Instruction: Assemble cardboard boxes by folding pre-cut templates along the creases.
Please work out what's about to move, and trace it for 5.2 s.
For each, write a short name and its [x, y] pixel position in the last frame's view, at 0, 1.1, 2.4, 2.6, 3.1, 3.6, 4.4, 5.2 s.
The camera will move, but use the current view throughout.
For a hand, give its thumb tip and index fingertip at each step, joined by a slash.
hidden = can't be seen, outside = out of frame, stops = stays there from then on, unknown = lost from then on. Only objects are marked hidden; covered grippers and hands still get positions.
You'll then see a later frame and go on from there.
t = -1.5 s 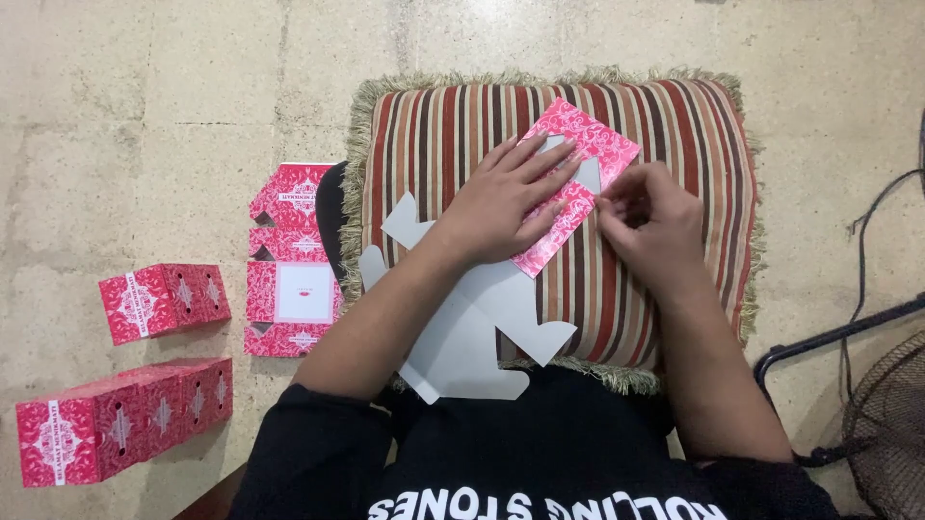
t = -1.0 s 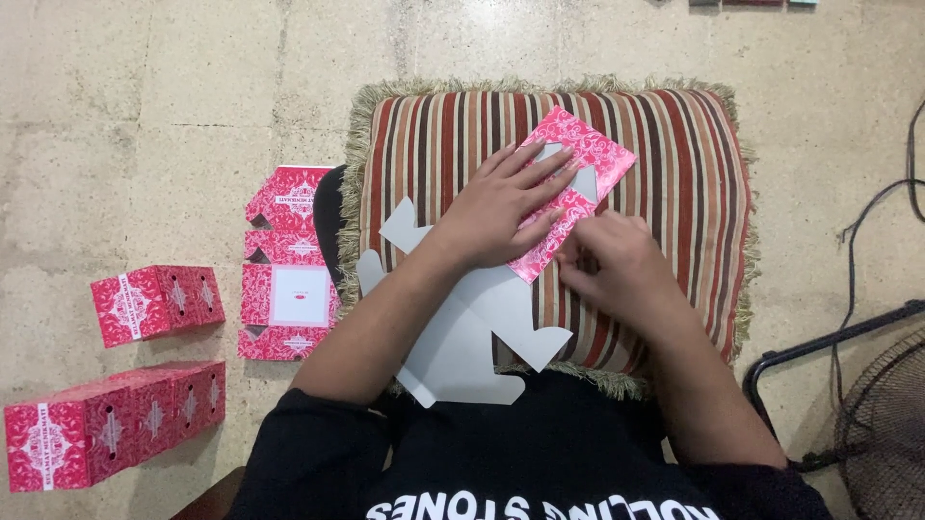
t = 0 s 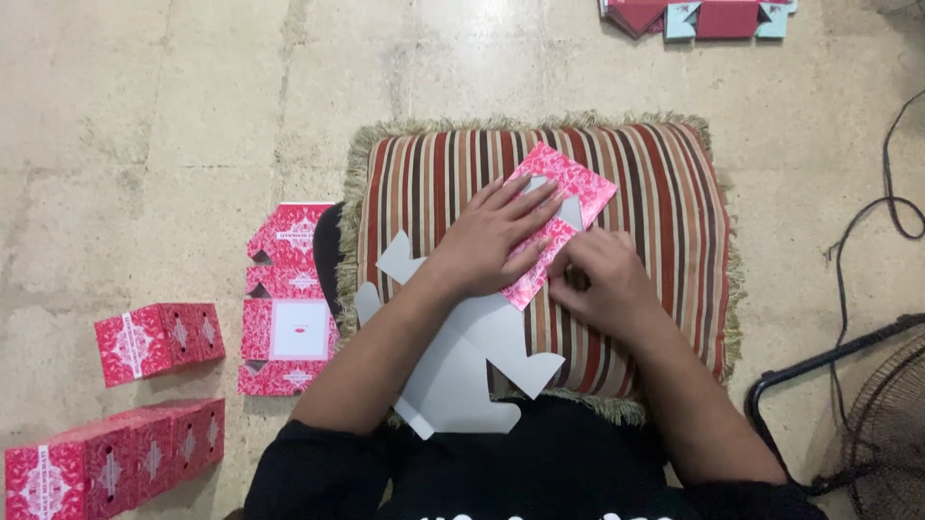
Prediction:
pink patterned cardboard box template: [488, 296] [499, 290] [525, 241] [524, 245] [504, 240] [511, 243] [501, 271] [516, 286]
left hand: [545, 244]/[566, 202] [564, 249]/[590, 213] [540, 323]/[565, 270] [537, 328]/[534, 311] [507, 325]/[498, 301] [558, 303]/[585, 221] [537, 252]/[565, 184] [555, 231]/[563, 212]
right hand: [552, 280]/[556, 276] [618, 264]/[655, 256] [618, 311]/[646, 261] [616, 315]/[631, 262] [595, 297]/[584, 279] [598, 297]/[607, 266] [620, 280]/[616, 279] [627, 210]/[616, 219]

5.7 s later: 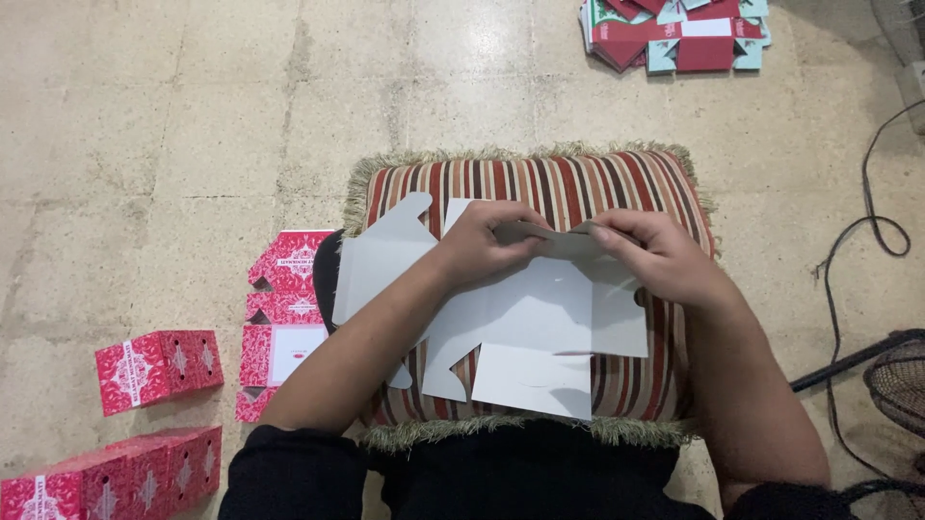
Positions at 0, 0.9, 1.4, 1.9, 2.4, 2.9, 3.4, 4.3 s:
pink patterned cardboard box template: [503, 303] [500, 305] [496, 304] [485, 326] [484, 305] [498, 262] [492, 258] [490, 254]
left hand: [544, 243]/[555, 234] [553, 248]/[557, 233] [543, 237]/[555, 230] [538, 265]/[523, 205] [498, 383]/[513, 367] [504, 302]/[500, 303] [507, 289]/[499, 299] [536, 303]/[535, 270]
right hand: [598, 232]/[575, 238] [541, 268]/[555, 239] [630, 379]/[610, 293] [572, 356]/[575, 342] [595, 353]/[596, 338] [632, 308]/[646, 315] [621, 311]/[635, 316] [582, 304]/[598, 302]

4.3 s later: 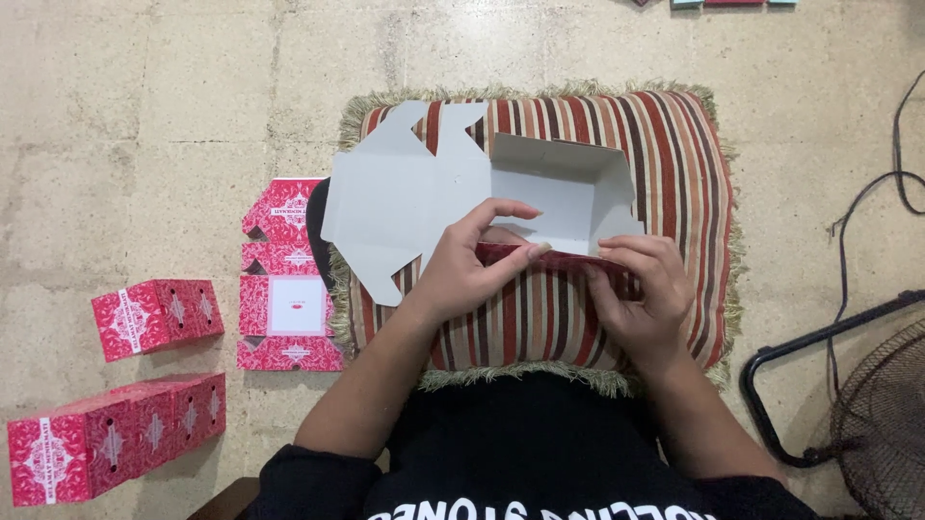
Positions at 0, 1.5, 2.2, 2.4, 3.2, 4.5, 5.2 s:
pink patterned cardboard box template: [488, 199] [488, 199] [482, 202] [482, 202] [485, 199] [520, 171] [550, 228]
left hand: [536, 252]/[536, 216] [538, 255]/[531, 218] [541, 268]/[538, 231] [537, 262]/[534, 229] [449, 320]/[447, 334] [477, 254]/[486, 199] [488, 233]/[515, 215]
right hand: [585, 254]/[602, 253] [572, 257]/[584, 227] [535, 285]/[548, 232] [548, 287]/[568, 234] [563, 261]/[577, 240] [611, 287]/[640, 255] [650, 129]/[646, 108]

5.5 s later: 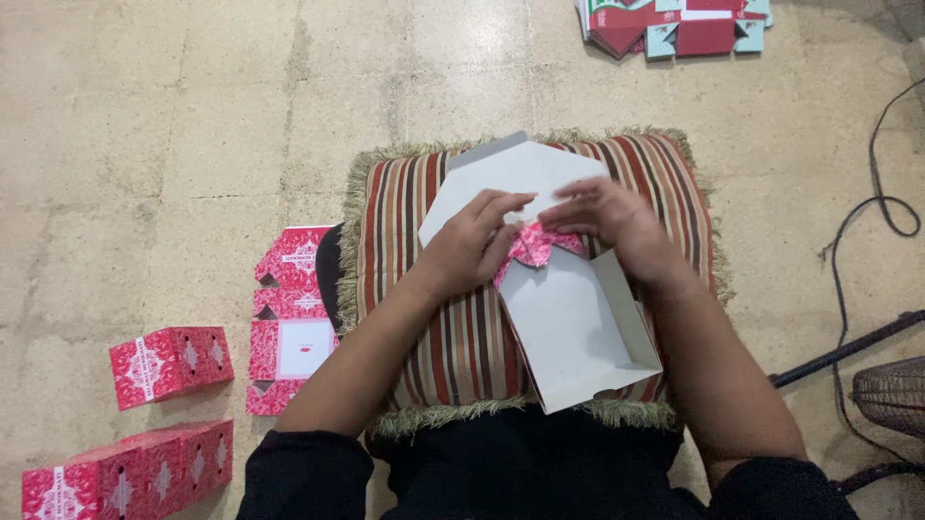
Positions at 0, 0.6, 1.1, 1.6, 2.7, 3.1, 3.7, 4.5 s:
left hand: [517, 228]/[533, 198] [529, 252]/[535, 236] stops
right hand: [602, 200]/[558, 191] [576, 214]/[571, 220] [575, 201]/[560, 213] [590, 218]/[557, 233] [584, 210]/[569, 210] [622, 214]/[578, 223] [627, 213]/[579, 226] [620, 216]/[573, 228]

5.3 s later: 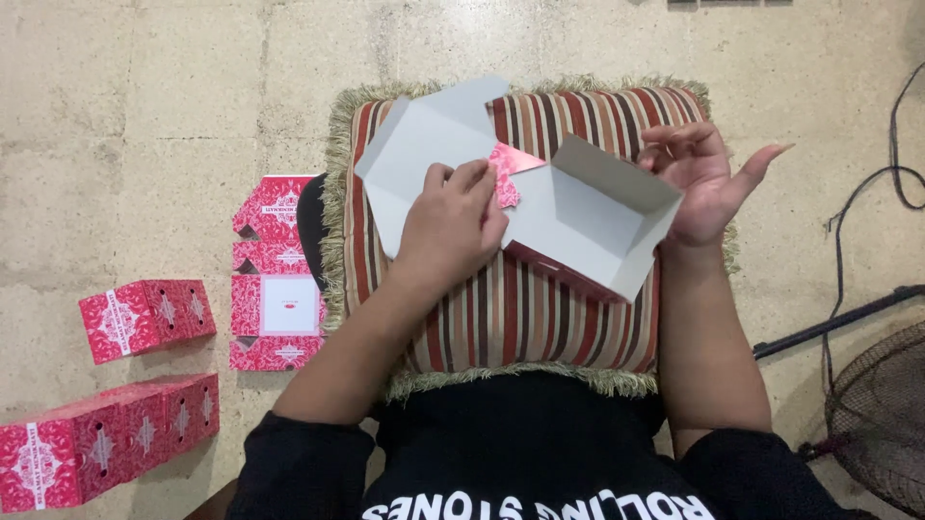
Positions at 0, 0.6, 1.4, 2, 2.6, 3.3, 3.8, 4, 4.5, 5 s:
pink patterned cardboard box template: [520, 195] [501, 190] [500, 182] [518, 198] [520, 190] [521, 187] [518, 189] [516, 189] [517, 191] [516, 205]
left hand: [497, 206]/[494, 174] [483, 218]/[482, 177] [491, 222]/[494, 201] [509, 236]/[516, 202] [538, 260]/[531, 190] [531, 261]/[529, 191] [531, 262]/[529, 191] [531, 263]/[530, 192] [532, 261]/[529, 191] [518, 262]/[519, 179]
right hand: [776, 155]/[676, 147] [797, 160]/[703, 135] [771, 164]/[700, 137] [685, 224]/[588, 186] [597, 179]/[585, 193] [584, 175]/[560, 183] [598, 211]/[561, 229] [602, 212]/[563, 226] [603, 178]/[574, 191] [583, 196]/[590, 194]

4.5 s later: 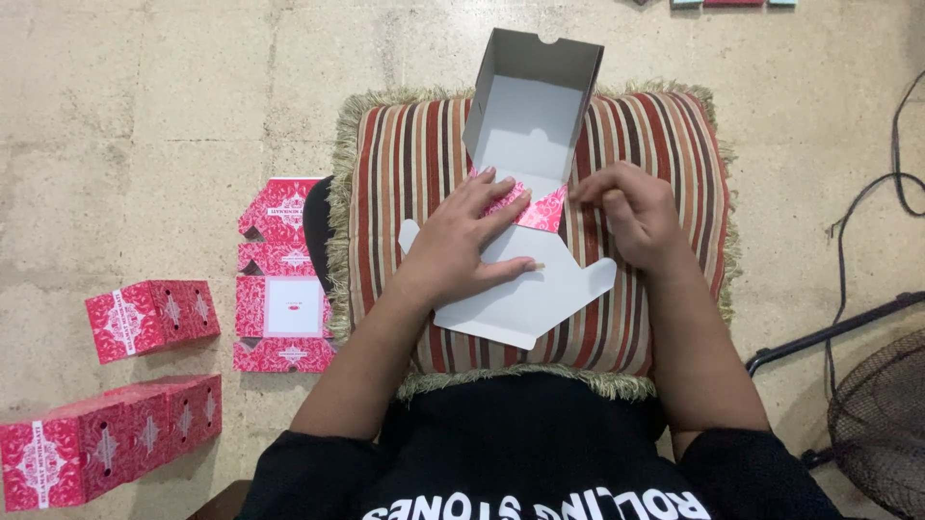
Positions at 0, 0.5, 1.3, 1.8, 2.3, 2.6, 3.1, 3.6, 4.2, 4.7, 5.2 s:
pink patterned cardboard box template: [520, 196] [519, 210] [540, 235] [542, 227] [558, 212] [540, 157] [552, 152] [567, 128] [592, 114] [588, 122] [536, 143]
left hand: [535, 266]/[532, 197] [522, 267]/[522, 185] [493, 257]/[481, 187] [474, 227]/[453, 184] [480, 203]/[460, 210] [483, 211]/[458, 208] [507, 179]/[491, 187] [568, 185]/[544, 184] [531, 186]/[527, 182] [544, 185]/[542, 184] [535, 198]/[516, 151]
right hand: [605, 184]/[576, 197] [585, 202]/[592, 200] [578, 261]/[591, 206] [600, 229]/[634, 187] [651, 162]/[639, 153] [606, 179]/[590, 158] [619, 181]/[618, 143] [550, 256]/[580, 222] [575, 180]/[609, 154] [568, 178]/[589, 150] [532, 224]/[566, 181]

